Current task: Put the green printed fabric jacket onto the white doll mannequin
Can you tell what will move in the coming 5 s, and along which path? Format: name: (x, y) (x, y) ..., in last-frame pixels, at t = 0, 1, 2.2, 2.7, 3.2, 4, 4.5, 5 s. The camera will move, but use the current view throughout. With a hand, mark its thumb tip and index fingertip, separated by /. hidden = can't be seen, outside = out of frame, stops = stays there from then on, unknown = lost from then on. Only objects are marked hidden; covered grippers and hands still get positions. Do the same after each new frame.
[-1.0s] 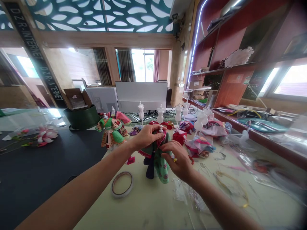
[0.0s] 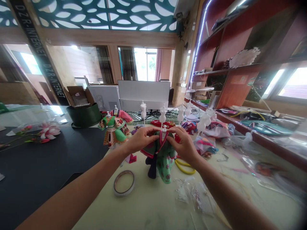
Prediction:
green printed doll jacket with pink trim: (160, 144) (162, 143) (164, 144) (173, 143) (178, 143) (178, 148) (174, 149) (173, 149)
left hand: (160, 137)/(164, 132) (161, 136)/(164, 132) (160, 137)/(160, 129) (173, 140)/(175, 123) (176, 146)/(185, 134) (177, 147)/(185, 141) (175, 140)/(177, 141) (167, 147)/(173, 149)
right hand: (168, 137)/(166, 132) (171, 135)/(167, 133) (178, 148)/(176, 148) (189, 144)/(184, 142) (189, 146)/(183, 144) (184, 149)/(181, 144) (168, 163)/(173, 154) (178, 167)/(176, 154)

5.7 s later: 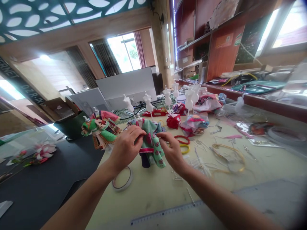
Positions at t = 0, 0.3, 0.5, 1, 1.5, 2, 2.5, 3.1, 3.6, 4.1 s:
green printed doll jacket with pink trim: (149, 135) (150, 135) (150, 135) (152, 133) (153, 133) (148, 131) (146, 132) (145, 130) (142, 134) (141, 133)
left hand: (142, 135)/(147, 136) (141, 136)/(150, 132) (142, 137)/(150, 135) (152, 133)/(156, 130) (153, 137)/(155, 136) (153, 135)/(154, 136) (147, 142)/(152, 137) (153, 139)/(154, 135) (155, 139)/(157, 135) (153, 136)/(154, 137)
right hand: (159, 140)/(156, 137) (156, 132)/(155, 133) (155, 132)/(158, 134) (158, 132)/(158, 134) (158, 133)/(158, 135) (157, 133)/(158, 136) (157, 134)/(158, 135) (156, 134)/(156, 135) (155, 134)/(156, 137) (154, 135)/(154, 137)

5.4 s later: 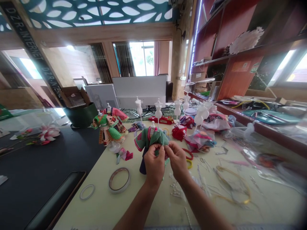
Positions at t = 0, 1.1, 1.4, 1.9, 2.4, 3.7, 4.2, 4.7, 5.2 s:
right hand: (165, 145)/(164, 148) (166, 144)/(166, 148) (165, 144)/(165, 147) (169, 146)/(170, 143) (168, 148)/(165, 150) (168, 148)/(168, 151) (167, 146)/(168, 149) (174, 142)/(174, 146) (174, 179)/(175, 184)

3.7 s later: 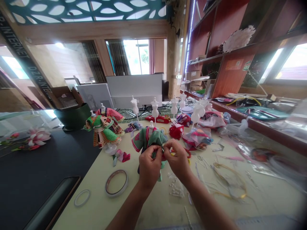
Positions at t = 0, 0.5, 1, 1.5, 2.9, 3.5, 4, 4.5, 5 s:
left hand: (161, 148)/(162, 150) (161, 147)/(161, 149) (159, 147)/(160, 149) (160, 148)/(160, 150) (155, 144)/(154, 146) (152, 138)/(153, 140) (156, 141)/(155, 144) (155, 147)/(152, 147) (146, 147)/(149, 143)
right hand: (166, 148)/(166, 151) (165, 146)/(166, 149) (172, 142)/(171, 145) (173, 179)/(174, 185) (160, 158)/(159, 153) (156, 156)/(161, 150) (160, 149)/(160, 149) (161, 151)/(160, 152) (161, 150)/(159, 152)

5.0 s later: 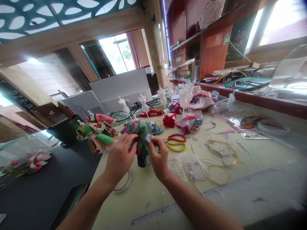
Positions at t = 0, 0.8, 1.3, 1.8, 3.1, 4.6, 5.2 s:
left hand: (136, 142)/(138, 137) (146, 140)/(150, 137) (147, 139)/(149, 140) (146, 140)/(150, 138) (147, 139)/(149, 140) stops
right hand: (150, 141)/(150, 143) (151, 141)/(149, 144) (151, 141)/(151, 143) (152, 140)/(150, 142) (152, 141)/(150, 143) (154, 134)/(152, 137) (154, 134)/(152, 137)

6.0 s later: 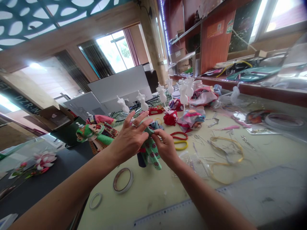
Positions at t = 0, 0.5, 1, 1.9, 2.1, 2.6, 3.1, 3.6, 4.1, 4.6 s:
green printed doll jacket with pink trim: (146, 135) (147, 136) (147, 136) (147, 136) (147, 136) (147, 137) (147, 138) (141, 136) (138, 137) (134, 142)
left hand: (147, 134)/(145, 139) (146, 133)/(147, 139) (146, 133)/(146, 137) (146, 133)/(146, 138) (147, 134)/(147, 137) (147, 134)/(146, 137) (146, 134)/(148, 131) (123, 127)/(123, 119) (130, 128)/(133, 121) (128, 136)/(130, 129)
right hand: (153, 134)/(151, 137) (153, 135)/(151, 138) (153, 135)/(151, 137) (151, 138)/(150, 138) (152, 137)/(150, 138) (153, 138)/(151, 139) (153, 137)/(151, 138) (155, 133)/(155, 133) (140, 129)/(140, 119) (138, 126)/(131, 122)

